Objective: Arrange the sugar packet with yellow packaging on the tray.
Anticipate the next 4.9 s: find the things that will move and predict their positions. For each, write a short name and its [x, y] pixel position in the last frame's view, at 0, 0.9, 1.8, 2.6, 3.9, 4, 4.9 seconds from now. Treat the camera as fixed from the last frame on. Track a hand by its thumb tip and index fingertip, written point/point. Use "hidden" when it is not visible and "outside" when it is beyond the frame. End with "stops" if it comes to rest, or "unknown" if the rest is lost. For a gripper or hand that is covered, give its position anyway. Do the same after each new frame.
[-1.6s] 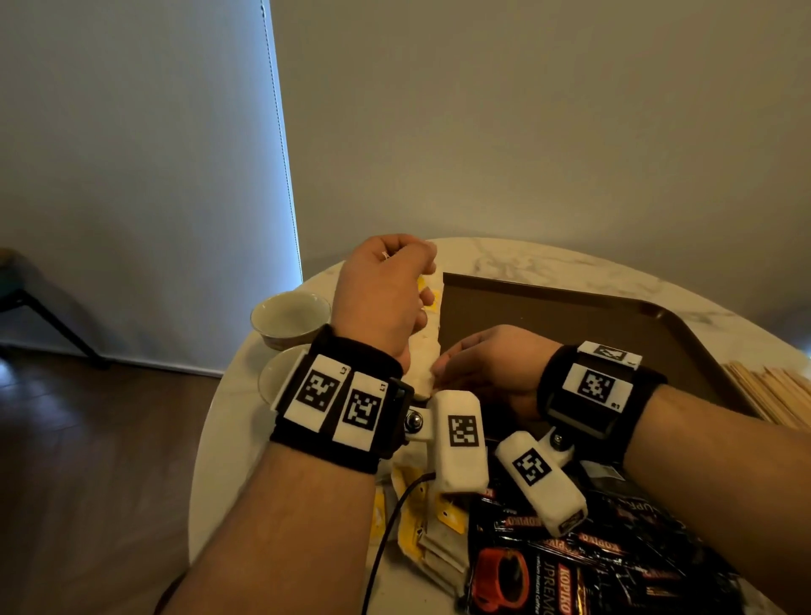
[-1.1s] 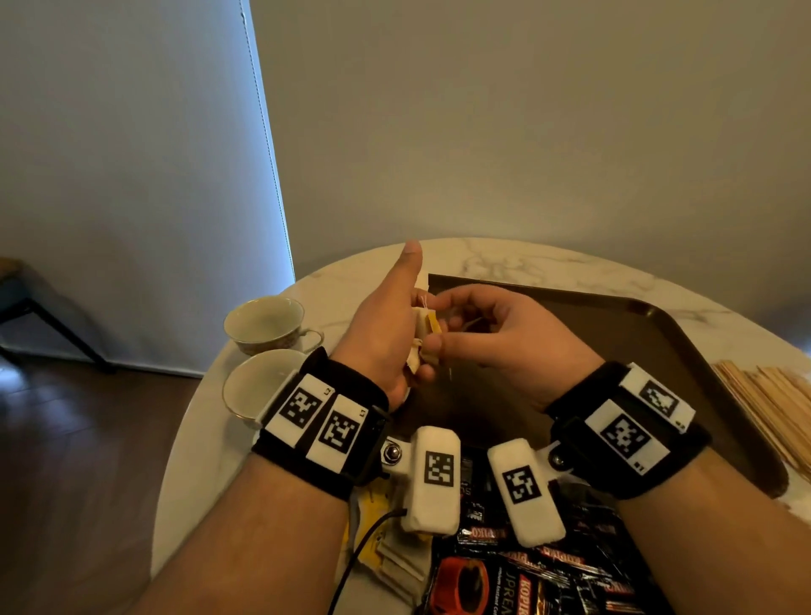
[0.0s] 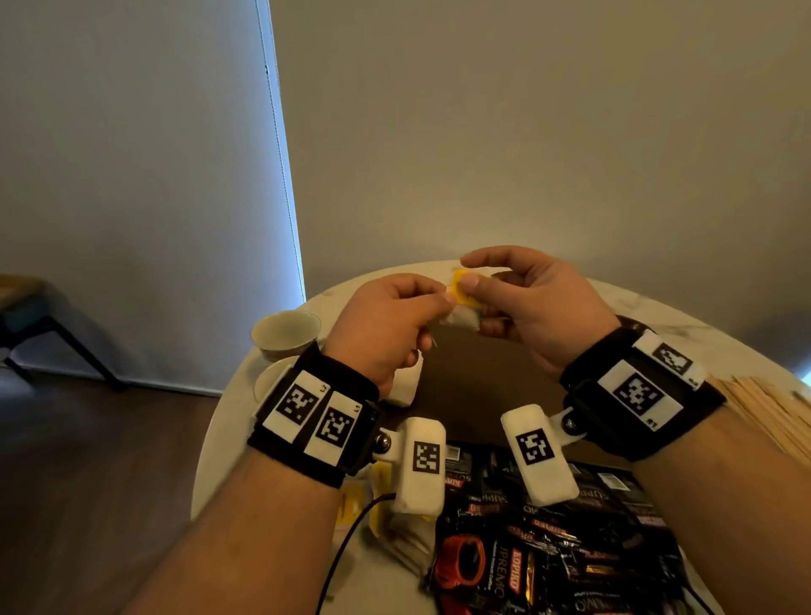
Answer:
tea bag with yellow tag: [464, 294] [392, 398] hidden hidden hidden hidden hidden
plain white tea bag with string: hidden hidden [443, 321] [468, 314] [451, 316] [443, 314] [462, 313]
left hand: [446, 292]/[450, 298] [350, 306]/[357, 294] [433, 285]/[444, 282] [458, 322]/[442, 287] [429, 309]/[434, 303] [427, 310]/[430, 304] [457, 280]/[459, 279]
right hand: [462, 277]/[462, 261] [398, 404]/[403, 397] [447, 335]/[450, 324] [471, 315]/[464, 311] [474, 327]/[457, 304] [467, 328]/[455, 313] [468, 278]/[459, 264]

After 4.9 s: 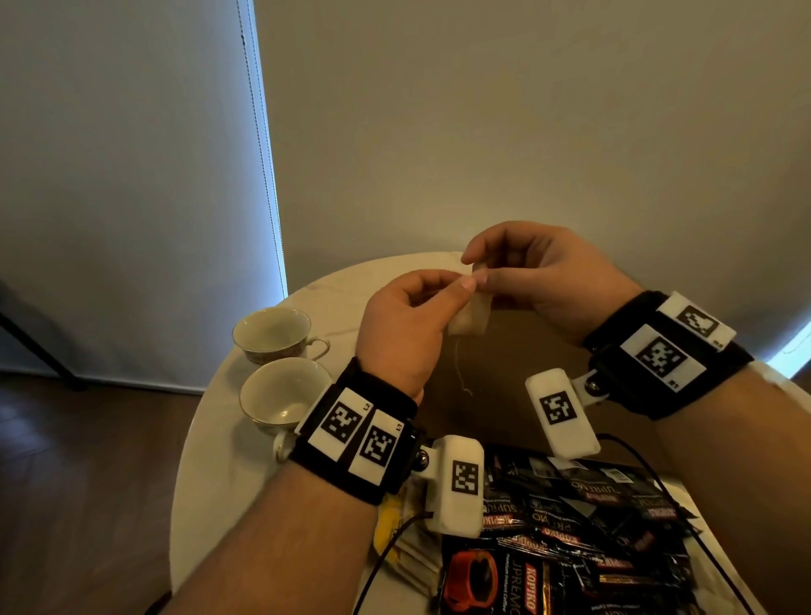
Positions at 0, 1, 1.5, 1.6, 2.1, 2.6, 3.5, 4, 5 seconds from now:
plain white tea bag with string: [469, 312] [436, 300] [452, 299] [446, 298] [439, 289] [441, 281] [410, 287] stops
left hand: [464, 276]/[465, 275] [419, 283]/[440, 267] [465, 308]/[472, 262] [468, 308]/[472, 262] [459, 301]/[444, 254] [414, 295]/[404, 251] [416, 310]/[397, 290] [415, 305]/[393, 289] [414, 303]/[390, 291]
right hand: [476, 275]/[466, 260] [480, 371]/[472, 362] [460, 290]/[458, 286] [458, 294]/[458, 289] [459, 307]/[471, 289] [459, 290]/[465, 276] [418, 294]/[419, 293] [425, 275]/[430, 273] [425, 277]/[424, 277]

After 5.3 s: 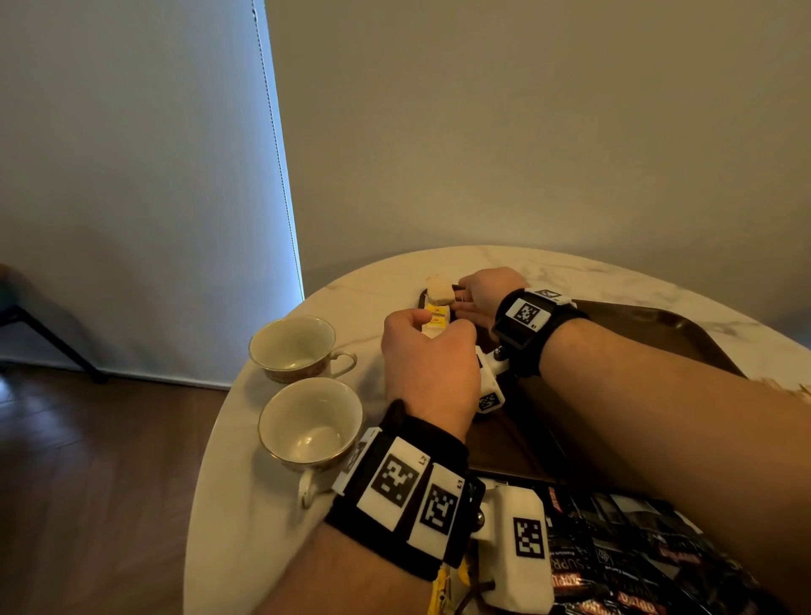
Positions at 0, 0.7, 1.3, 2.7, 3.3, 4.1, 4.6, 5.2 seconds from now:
bunch of yellow-tagged tea bags: [452, 588] [452, 588] [452, 588] [424, 504] [499, 343] [500, 333] [472, 340] [471, 346]
left hand: [458, 320]/[431, 301] [447, 324]/[429, 309] [433, 329]/[405, 305] [346, 547]/[391, 546] [584, 433]/[463, 303] [502, 296]/[506, 309] [502, 357]/[492, 315] [513, 358]/[510, 329]
right hand: [462, 286]/[460, 287] [478, 313]/[462, 306] [501, 368]/[479, 358] [426, 561]/[398, 513] [515, 365]/[481, 330] [515, 354]/[507, 313] [514, 351]/[501, 304] [511, 332]/[517, 332]

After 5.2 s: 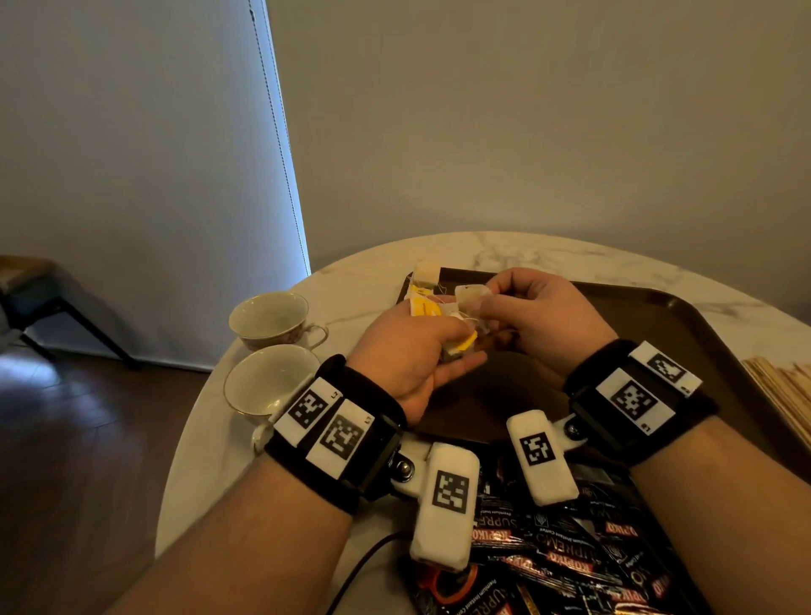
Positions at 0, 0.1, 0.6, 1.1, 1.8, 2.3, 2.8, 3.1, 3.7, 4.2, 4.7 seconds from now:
bunch of yellow-tagged tea bags: [440, 320] [436, 320] [405, 303] [401, 296] [384, 298] [390, 301] [394, 303] [417, 310] [423, 321] [392, 302] [381, 303]
tea bag with yellow tag: [471, 301] [493, 298] [469, 298] [458, 290] [424, 270] [420, 269] stops
tea bag with yellow tag: hidden hidden hidden hidden hidden hidden hidden hidden [446, 250] [420, 265] [434, 263]
left hand: [472, 327]/[470, 300] [456, 322]/[461, 303] [448, 279]/[444, 288] [424, 279]/[428, 284] [390, 274]/[395, 275] [400, 279]/[403, 281] [404, 286]/[410, 285] [433, 291]/[441, 292] [436, 292]/[441, 295] [416, 265]/[418, 273] [390, 279]/[391, 276]
right hand: [474, 304]/[479, 304] [493, 291]/[492, 289] [482, 300]/[472, 283] [478, 290]/[478, 272] [433, 273]/[438, 272] [432, 273]/[433, 273] [423, 267]/[432, 278] [433, 251]/[429, 265] [454, 245]/[450, 245] [429, 283]/[430, 286] [443, 279]/[455, 268]

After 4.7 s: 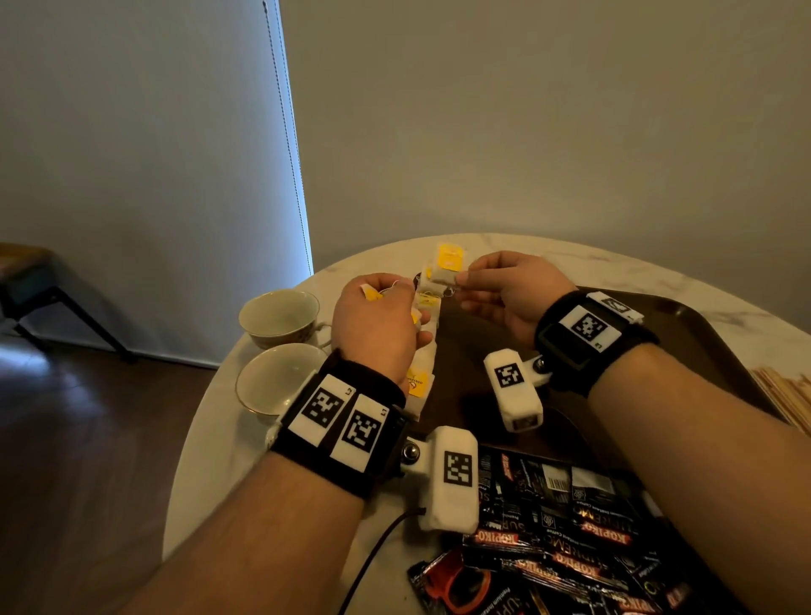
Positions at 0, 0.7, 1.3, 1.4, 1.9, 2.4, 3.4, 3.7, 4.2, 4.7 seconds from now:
bunch of yellow-tagged tea bags: [392, 303] [391, 300] [431, 318] [436, 323] [430, 310] [420, 315] [435, 320] [417, 293] [420, 293] [406, 288]
tea bag with yellow tag: [447, 264] [430, 283] stops
tea bag with yellow tag: hidden hidden hidden hidden hidden [487, 269] [467, 307] [491, 283] [456, 284] [453, 284]
left hand: [404, 280]/[406, 276] [404, 275]/[403, 274] [420, 284]/[434, 282] [423, 293]/[438, 292] [438, 311]/[445, 293] [432, 291]/[441, 295] [451, 280]/[452, 294] [456, 283]/[451, 284] [454, 282]/[457, 288] [429, 265]/[434, 271]
right hand: [456, 281]/[469, 270] [434, 297]/[436, 294] [452, 301]/[446, 290] [452, 316]/[443, 298] [469, 313]/[462, 294] [496, 267]/[491, 268] [471, 296]/[466, 278] [494, 268]/[508, 272] [475, 271]/[466, 255] [471, 292]/[478, 264]

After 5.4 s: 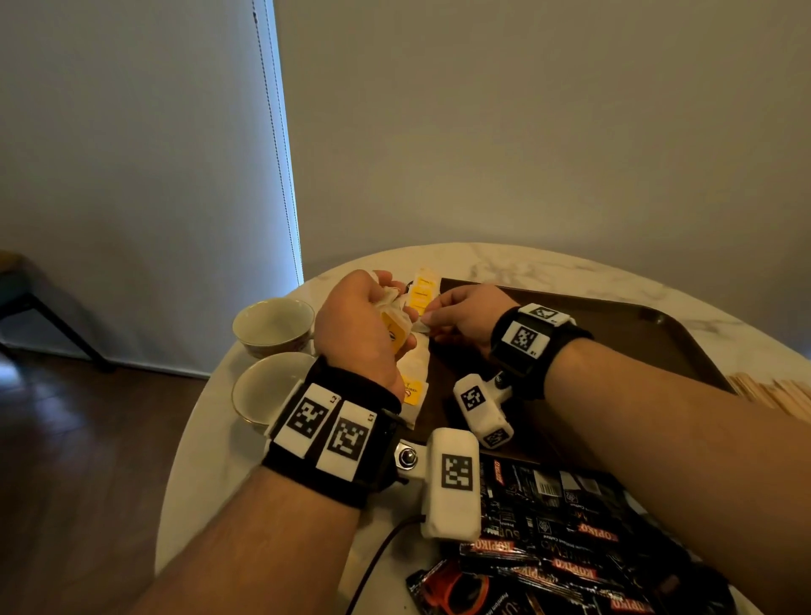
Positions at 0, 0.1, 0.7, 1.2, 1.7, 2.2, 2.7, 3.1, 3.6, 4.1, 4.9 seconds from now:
bunch of yellow-tagged tea bags: [394, 323] [394, 325] [401, 294] [391, 295] [411, 297] [415, 299] [411, 297] [369, 278] [359, 276] [399, 294] [438, 332]
tea bag with yellow tag: hidden hidden [436, 304] [476, 302] [472, 309] [458, 305] [452, 306] [454, 281] [415, 322] hidden hidden
left hand: [380, 294]/[394, 279] [380, 298]/[391, 281] [435, 323]/[411, 273] [422, 300]/[412, 286] [462, 294]/[437, 292] [451, 293]/[452, 293] [450, 290]/[454, 292] [388, 272]/[390, 261] [373, 274]/[374, 259] [396, 297]/[389, 275] [443, 303]/[451, 301]
right hand: [422, 319]/[424, 316] [423, 318]/[426, 317] [445, 312]/[451, 310] [492, 290]/[494, 283] [491, 281]/[493, 270] [469, 302]/[468, 290] [465, 314]/[472, 296] [467, 294]/[476, 280] [424, 333]/[426, 325] [431, 303]/[436, 307] [501, 293]/[505, 285]

